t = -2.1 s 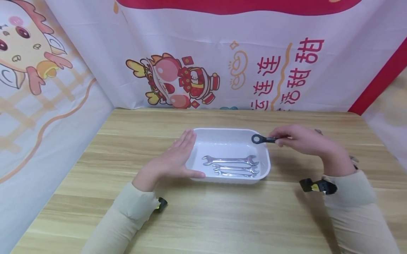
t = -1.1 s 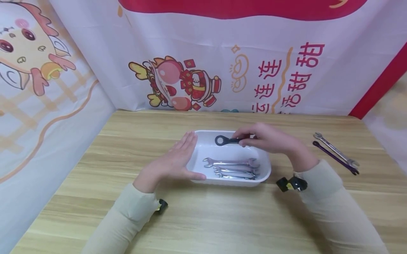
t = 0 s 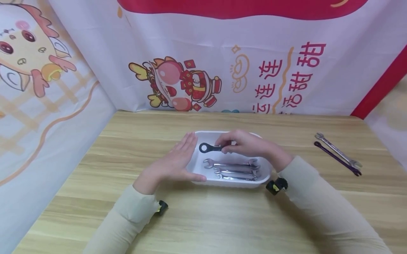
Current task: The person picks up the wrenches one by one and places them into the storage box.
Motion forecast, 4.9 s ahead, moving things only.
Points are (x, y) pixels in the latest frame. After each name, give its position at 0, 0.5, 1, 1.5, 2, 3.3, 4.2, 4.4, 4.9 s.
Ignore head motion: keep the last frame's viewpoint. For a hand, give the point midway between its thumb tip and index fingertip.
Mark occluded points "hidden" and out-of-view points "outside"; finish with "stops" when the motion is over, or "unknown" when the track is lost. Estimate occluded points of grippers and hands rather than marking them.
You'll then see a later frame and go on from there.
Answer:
black combination wrench: (230, 149) (231, 150) (229, 155) (229, 158) stops
right hand: (215, 151) (215, 152) (215, 155) (215, 157) (216, 158) (230, 158) (243, 155) (247, 152) (258, 144)

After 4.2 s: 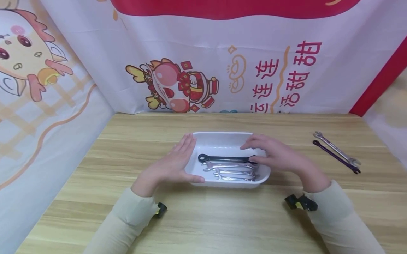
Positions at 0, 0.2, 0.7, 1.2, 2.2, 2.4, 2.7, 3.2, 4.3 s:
right hand: (241, 155) (245, 152) (256, 144) (266, 138) (291, 129) (298, 129) (306, 130) (312, 138) (323, 150)

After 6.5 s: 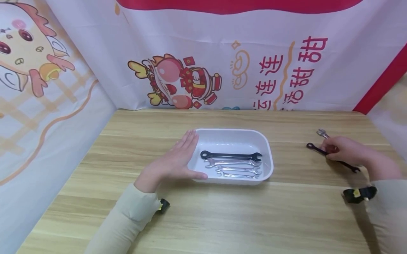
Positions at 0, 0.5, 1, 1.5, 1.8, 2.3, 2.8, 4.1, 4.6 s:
dark purple combination wrench: (333, 157) (333, 157) (329, 152) (321, 146) (316, 143) (309, 141) (301, 139) (274, 137) (263, 141)
right hand: (319, 154) (319, 154) (314, 149) (306, 145) (302, 142) (295, 140) (287, 138) (261, 137) (250, 141)

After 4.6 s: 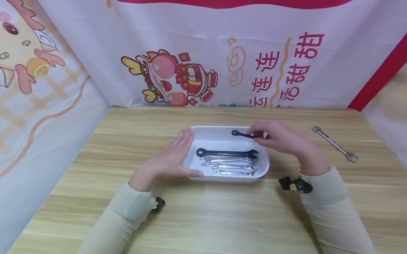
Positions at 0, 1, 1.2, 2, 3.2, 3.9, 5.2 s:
dark purple combination wrench: (259, 138) (241, 142) (237, 143) (236, 147) (236, 151) stops
right hand: (246, 138) (229, 143) (226, 144) (224, 148) (226, 150) (228, 152) (245, 138)

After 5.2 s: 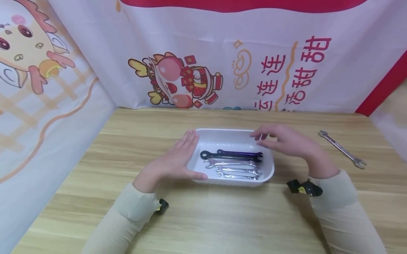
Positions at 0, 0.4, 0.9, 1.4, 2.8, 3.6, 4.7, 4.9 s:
right hand: (250, 141) (255, 139) (270, 130) (286, 125) (325, 121) (338, 136) (334, 147) (334, 148)

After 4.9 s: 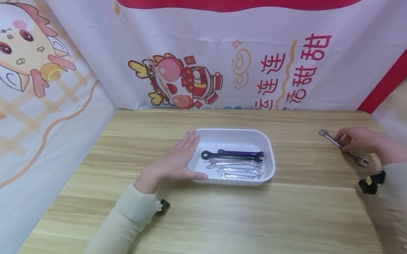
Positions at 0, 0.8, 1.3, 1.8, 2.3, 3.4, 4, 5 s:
silver open-end wrench: (343, 147) (341, 146) (342, 148) (344, 148) (343, 147) (328, 143) (317, 137) (290, 128)
right hand: (336, 146) (333, 147) (334, 148) (335, 148) (332, 147) (319, 143) (309, 139) (283, 131)

